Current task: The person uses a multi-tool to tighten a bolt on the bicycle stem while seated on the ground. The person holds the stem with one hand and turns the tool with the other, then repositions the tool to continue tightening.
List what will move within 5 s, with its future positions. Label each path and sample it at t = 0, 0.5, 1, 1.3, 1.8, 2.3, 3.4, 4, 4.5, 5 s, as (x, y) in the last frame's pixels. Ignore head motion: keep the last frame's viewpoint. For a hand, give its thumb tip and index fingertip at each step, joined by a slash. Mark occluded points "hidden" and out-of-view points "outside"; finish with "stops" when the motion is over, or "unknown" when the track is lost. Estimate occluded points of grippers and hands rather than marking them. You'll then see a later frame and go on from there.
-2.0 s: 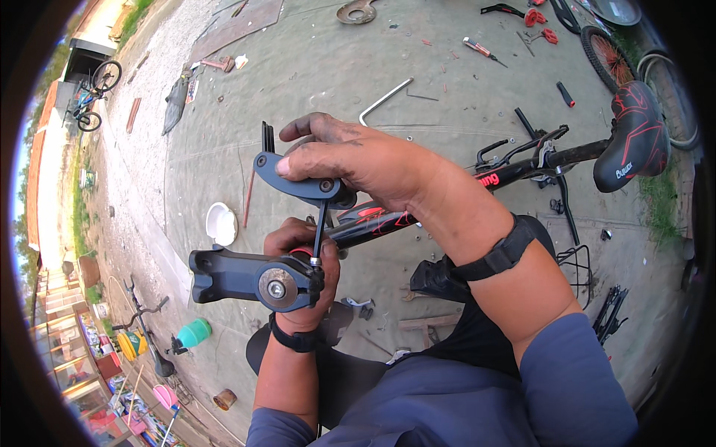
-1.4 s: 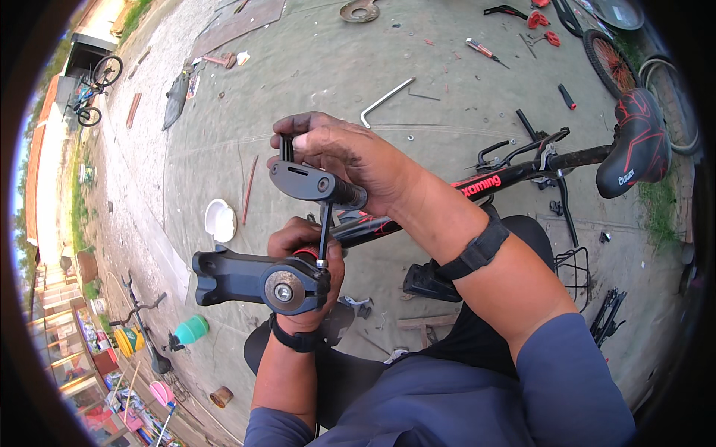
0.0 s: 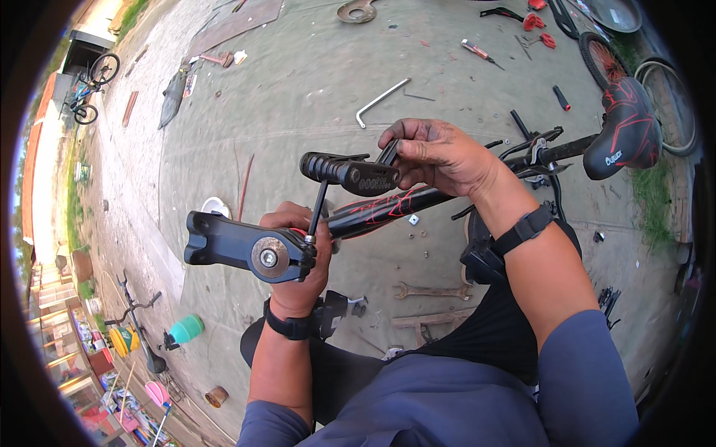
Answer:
black folding multi-tool: (351, 173) (359, 168) (364, 163) (366, 162) (369, 158) (374, 156) (355, 158) (358, 154) (366, 137) (390, 126)
black and red bicycle frame with stem: (251, 248) (245, 243) (251, 237) (257, 233) (270, 233) (279, 234) stops
left hand: (318, 219)/(305, 219) (315, 214)/(301, 215) (317, 215)/(303, 214) (328, 217)/(305, 214) (326, 214)/(310, 217) (333, 218)/(315, 220) stops
right hand: (400, 141)/(380, 142) (430, 128)/(419, 142) (429, 128)/(422, 140) (407, 200)/(405, 157) (374, 207)/(397, 143) (369, 181)/(386, 136) (367, 136)/(342, 58) (346, 184)/(370, 40) (343, 183)/(346, 90) (407, 98)/(352, 94)

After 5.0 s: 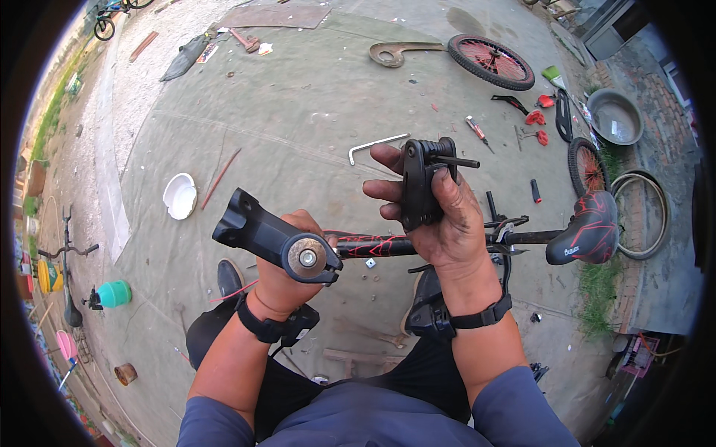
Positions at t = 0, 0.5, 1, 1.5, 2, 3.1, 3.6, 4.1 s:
black folding multi-tool: (423, 182) (426, 176) (419, 173) (421, 169) (411, 168) (407, 190) stops
right hand: (450, 168)/(397, 142) (447, 166)/(409, 131) (425, 162)/(400, 145) (421, 160)/(404, 141) (437, 152)/(411, 139) (421, 166)/(413, 129) (425, 166)/(423, 115) (418, 162)/(415, 138)

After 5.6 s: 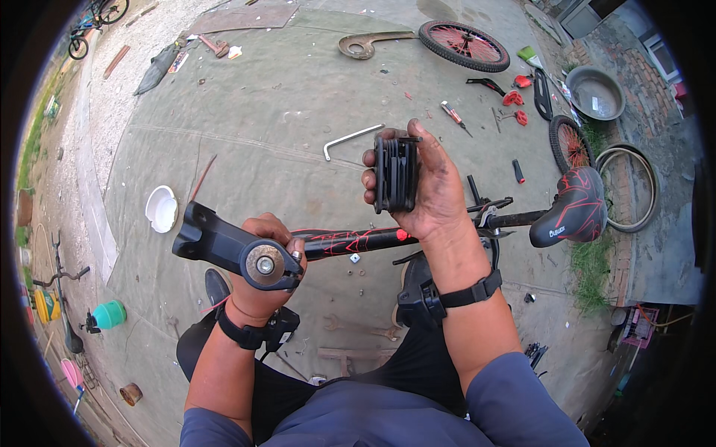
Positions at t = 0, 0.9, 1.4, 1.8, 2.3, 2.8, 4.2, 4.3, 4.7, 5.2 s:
black folding multi-tool: (396, 174) (348, 181) (325, 192) (311, 198) (309, 204) (321, 209) (359, 230) (358, 240) (334, 210) (358, 208)
black and red bicycle frame with stem: (239, 249) (225, 253) (211, 265) (212, 270) (212, 274) (214, 275) (215, 269) (213, 267) (209, 269) (216, 260)
left hand: (295, 242)/(281, 237) (290, 242)/(275, 238) (289, 244)/(271, 240) (289, 247)/(268, 244) (288, 246)/(267, 244) (291, 249)/(268, 245) (290, 251)/(271, 243) (289, 250)/(270, 243) (285, 248)/(267, 244) (288, 244)/(270, 239)
right hand: (421, 123)/(383, 135) (338, 207)/(326, 151) (323, 230)/(302, 165) (316, 225)/(283, 173) (307, 233)/(275, 181) (304, 239)/(279, 207) (366, 288)/(328, 187) (358, 293)/(322, 196) (357, 257)/(309, 203) (401, 233)/(328, 194)

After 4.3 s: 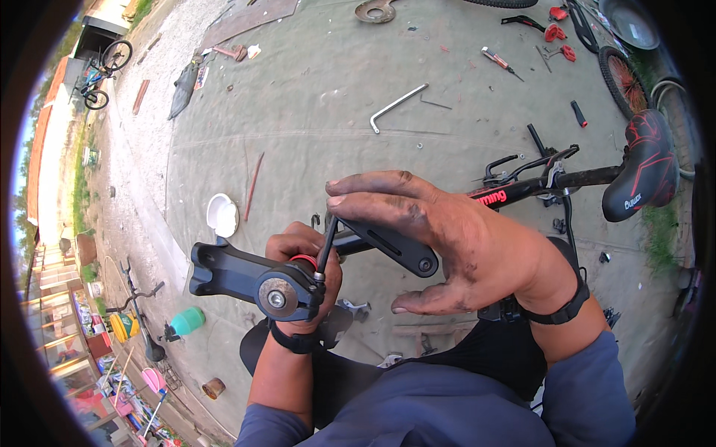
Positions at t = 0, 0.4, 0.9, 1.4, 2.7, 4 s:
black folding multi-tool: (389, 242) (363, 207) (382, 207) (380, 208) (336, 193) (428, 214)
black and red bicycle frame with stem: (256, 280) (252, 284) (259, 272) (287, 269) (317, 262) (324, 253)
left hand: (334, 248)/(310, 247) (329, 247)/(307, 248) (332, 241)/(310, 242) (345, 242)/(321, 244) (361, 246)/(336, 248) (362, 243)/(336, 244)
right hand: (400, 297)/(333, 204) (402, 252)/(325, 210) (440, 228)/(344, 197) (394, 227)/(358, 195) (287, 175)/(292, 199) (447, 199)/(433, 225)

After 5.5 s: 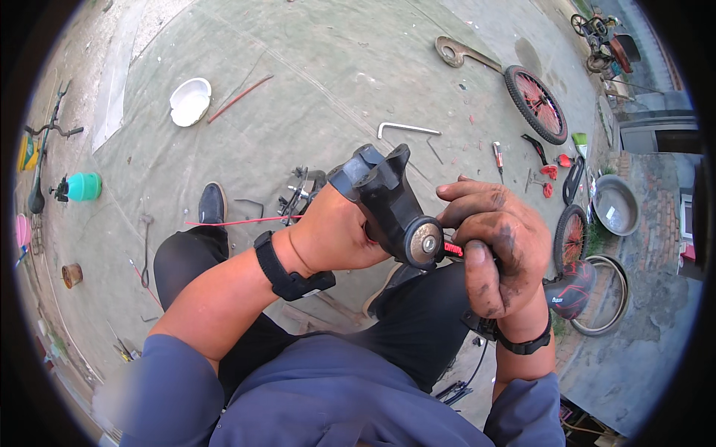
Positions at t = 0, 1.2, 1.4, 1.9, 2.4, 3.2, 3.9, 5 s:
black folding multi-tool: hidden (441, 197) (452, 214) (472, 244) (492, 232) (483, 199) (448, 211) (493, 223)
left hand: (400, 244)/(402, 220) (399, 245)/(402, 223) (399, 244)/(397, 226) (400, 247)/(391, 231) (398, 241)/(392, 227) (399, 244)/(386, 227) (395, 246)/(390, 227) (395, 252)/(401, 220)
right hand: (463, 250)/(462, 239) (434, 151)/(412, 174) (464, 186)/(420, 203) (500, 255)/(473, 217) (482, 240)/(496, 213) (486, 131)/(465, 150) (443, 167)/(418, 199) (517, 238)/(500, 197)

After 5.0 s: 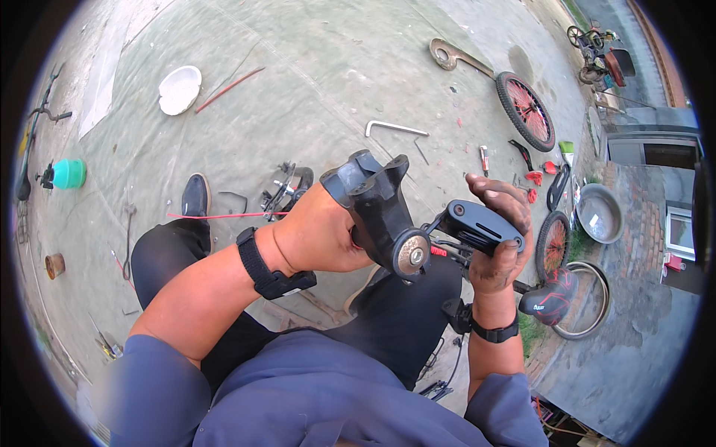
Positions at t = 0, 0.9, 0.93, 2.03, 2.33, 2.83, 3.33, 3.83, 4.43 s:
black folding multi-tool: (481, 228) (430, 198) (432, 204) (484, 212) (434, 178) (429, 201) (428, 201) (421, 208) (427, 219)
left hand: (381, 253)/(389, 221) (380, 248)/(369, 230) (381, 248)/(371, 230) (382, 252)/(379, 228) (385, 251)/(376, 230) (372, 252)/(379, 226) (379, 252)/(382, 225) (382, 255)/(393, 219) (377, 252)/(373, 231)
right hand: (505, 244)/(489, 203) (411, 151)/(391, 176) (418, 158)/(395, 186) (541, 217)/(496, 188) (404, 110)/(393, 130) (396, 143)/(395, 170) (461, 197)/(417, 179) (444, 194)/(412, 189) (435, 219)/(412, 211)

